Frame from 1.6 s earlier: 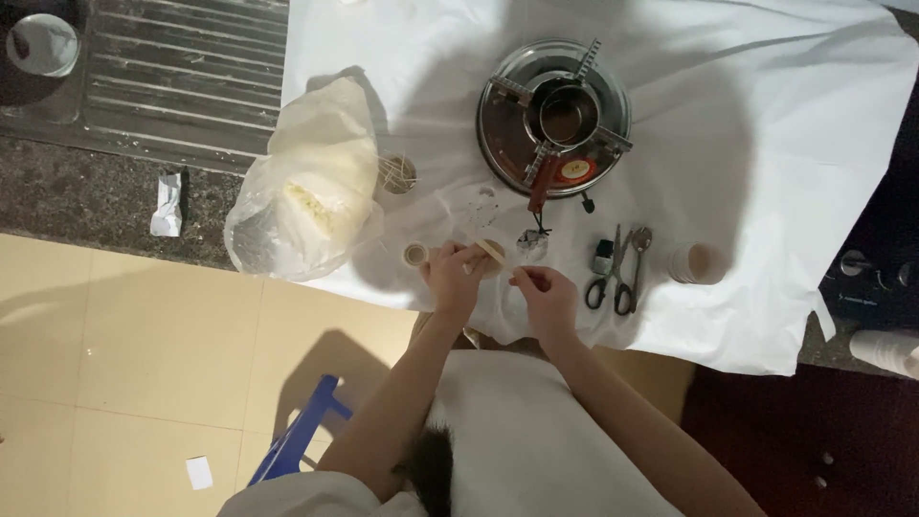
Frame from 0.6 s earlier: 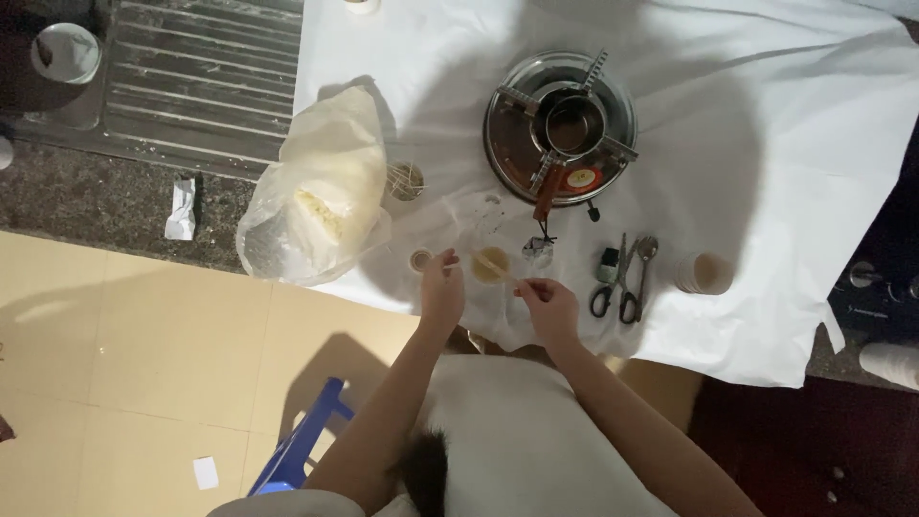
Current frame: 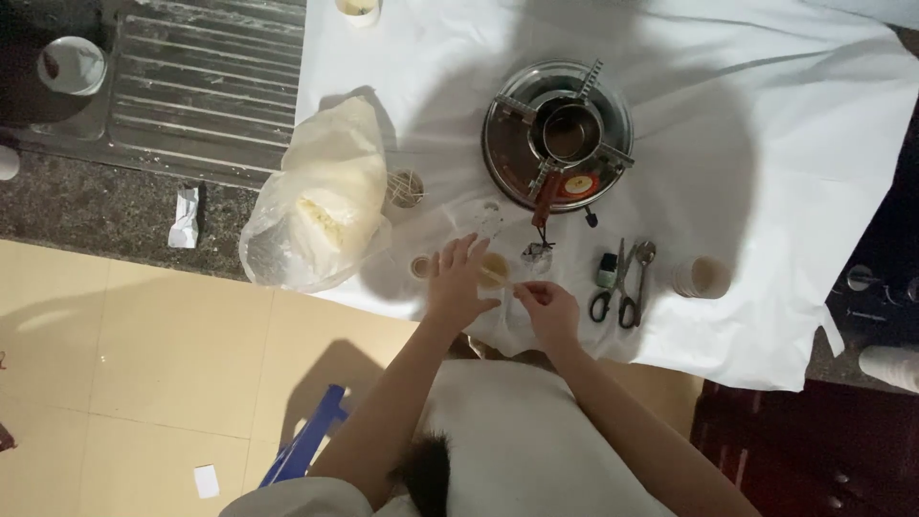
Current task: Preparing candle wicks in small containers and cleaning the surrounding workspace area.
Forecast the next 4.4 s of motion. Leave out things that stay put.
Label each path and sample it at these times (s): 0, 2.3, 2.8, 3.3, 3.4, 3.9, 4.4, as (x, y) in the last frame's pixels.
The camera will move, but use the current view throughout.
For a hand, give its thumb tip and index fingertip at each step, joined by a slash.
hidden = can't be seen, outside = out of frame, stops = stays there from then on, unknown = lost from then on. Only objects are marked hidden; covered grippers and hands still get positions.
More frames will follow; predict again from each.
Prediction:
paper cup of wax with wick: (492, 270) (406, 12) (403, 7) stops
flat wooden stick: (501, 279) (409, 11) (405, 4) stops
left hand: (499, 301)/(486, 240) (420, 23)/outside (418, 20)/outside (413, 38)/outside (414, 83)/(397, 52) (452, 319)/(460, 313) (433, 327)/(442, 322)

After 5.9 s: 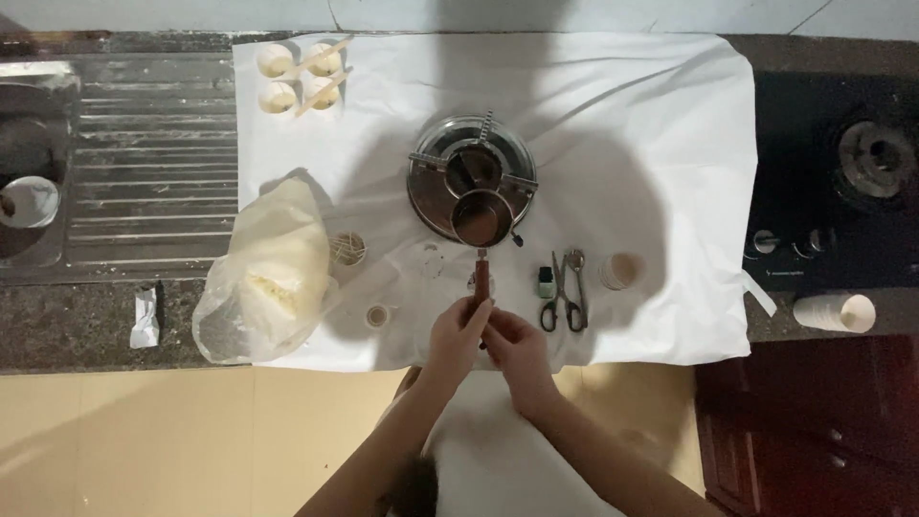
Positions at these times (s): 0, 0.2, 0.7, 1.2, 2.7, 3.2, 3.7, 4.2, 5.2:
small steel saucepan with wooden handle: (481, 221) (470, 228) (472, 284) (479, 289) (468, 284) (480, 286) (478, 289) (476, 286) (481, 293)
left hand: (486, 304)/(491, 304) (472, 311)/(481, 311) (448, 351)/(458, 356) (454, 348)/(464, 356) (442, 338)/(455, 349) (444, 338)/(453, 347) (440, 339)/(451, 348) (439, 335)/(450, 346) (461, 345)/(454, 339)
right hand: (480, 320)/(475, 311) (469, 341)/(467, 324) (493, 382)/(489, 376) (497, 386)/(494, 381) (501, 384)/(493, 380) (500, 386)/(493, 379) (498, 385)/(492, 381) (498, 383)/(492, 379) (502, 360)/(496, 360)

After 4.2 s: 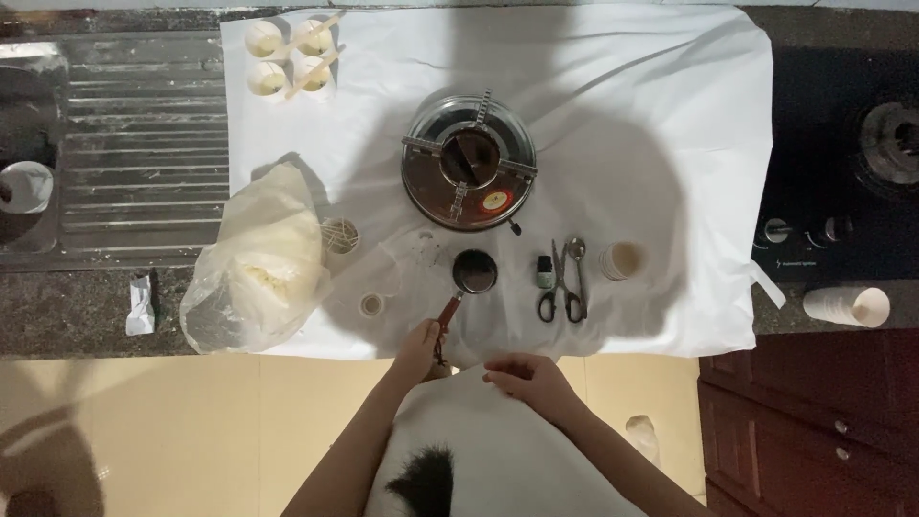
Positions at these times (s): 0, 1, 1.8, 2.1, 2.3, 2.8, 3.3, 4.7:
left hand: (435, 323)/(447, 334) (456, 334)/(450, 327) (445, 337)/(433, 308) stops
right hand: (491, 375)/(485, 370) (496, 351)/(491, 350) (505, 234)/(514, 236) (498, 235)/(509, 239) (496, 235)/(507, 239) (511, 229)/(519, 234) (518, 228)/(526, 230) (504, 234)/(514, 238)

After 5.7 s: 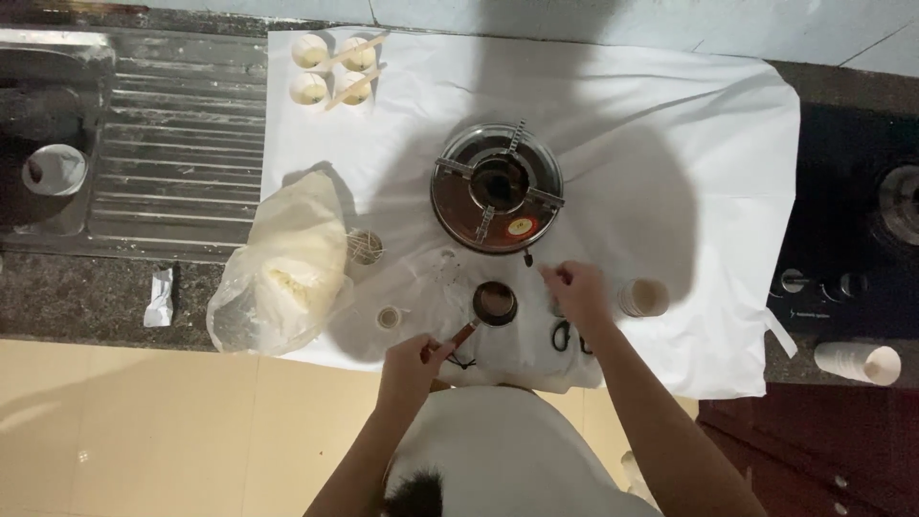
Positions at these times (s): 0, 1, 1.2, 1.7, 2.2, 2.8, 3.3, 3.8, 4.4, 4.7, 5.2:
left hand: (450, 346)/(442, 363) (561, 388)/(562, 328) (519, 397)/(544, 353) (505, 356)/(515, 350) (499, 350)/(508, 311) (426, 360)/(417, 334) (432, 356)/(434, 337) (441, 351)/(445, 337) (468, 355)/(458, 379) (471, 360)/(471, 384) (469, 357)/(471, 383)
right hand: (545, 264)/(552, 292) (540, 316)/(506, 289) (502, 349)/(506, 307) (548, 322)/(543, 320) (545, 292)/(479, 311) (517, 262)/(527, 264) (519, 263)/(526, 274) (524, 279)/(532, 285) (552, 340)/(551, 338) (516, 292)/(513, 275) (516, 285)/(517, 263)

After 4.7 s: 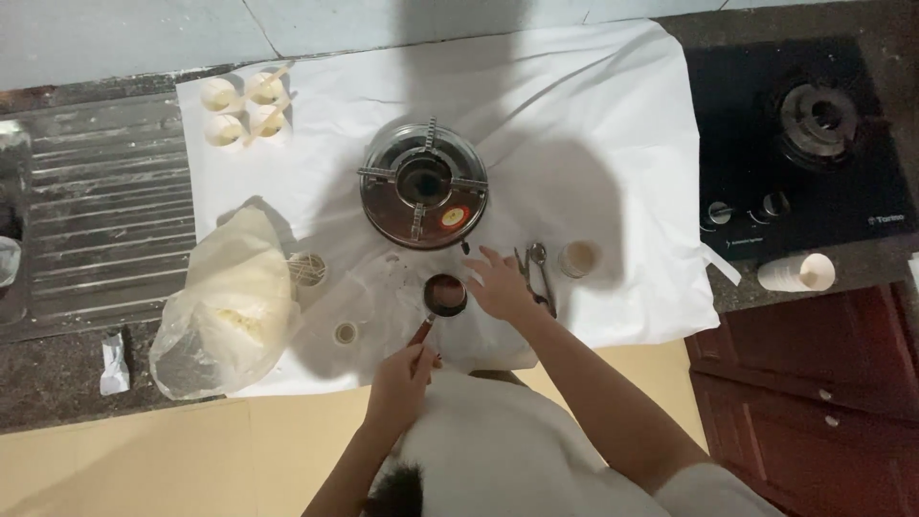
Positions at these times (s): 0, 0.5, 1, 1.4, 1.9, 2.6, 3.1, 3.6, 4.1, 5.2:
crumpled white paper piece: (113, 365) (113, 365) (113, 365) (113, 365) (113, 365) (113, 365) (120, 350) (112, 366) (274, 337) (381, 368)
left hand: (430, 349)/(436, 372) (427, 346)/(436, 372) (442, 338)/(447, 365) (447, 338)/(452, 363) (429, 341)/(439, 362) (141, 390)/(137, 392) (135, 377)/(137, 380) (127, 372)/(132, 386) (291, 340)/(295, 325) (386, 385)/(391, 369)
right hand: (468, 278)/(464, 263) (463, 270)/(463, 250) (461, 269)/(463, 253) (459, 281)/(466, 287) (463, 270)/(464, 257) (514, 316)/(502, 316) (510, 351)/(497, 362) (490, 355)/(481, 371) (401, 363)/(395, 362) (400, 359)/(424, 388)

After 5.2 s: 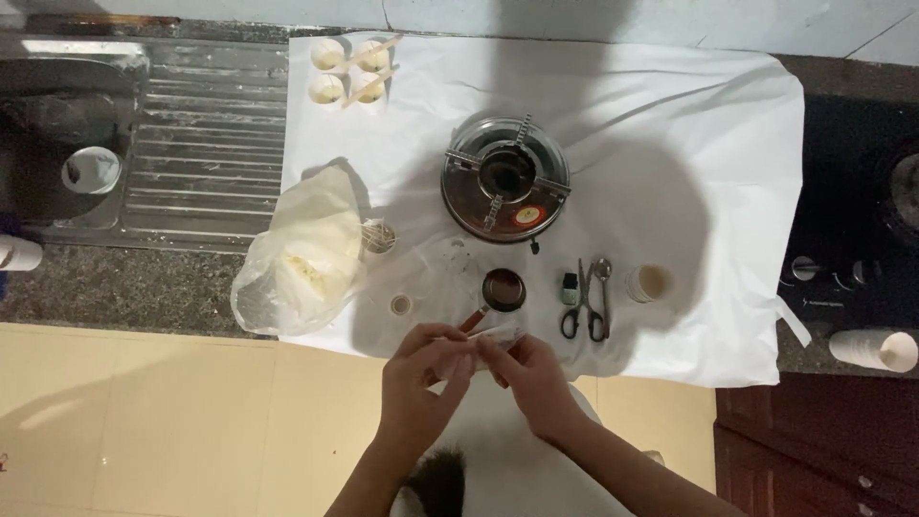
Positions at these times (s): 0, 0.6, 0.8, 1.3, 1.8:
crumpled white paper piece: (481, 339) (496, 339) (502, 341) (493, 349) (500, 371)
left hand: (469, 357)/(475, 344) (474, 354)/(482, 343) (480, 364)/(490, 340) (478, 360)/(482, 352) (476, 378)/(479, 381)
right hand: (480, 337)/(498, 370) (491, 338)/(497, 354) (495, 339)/(497, 356) (485, 351)/(481, 344) (488, 381)/(491, 370)

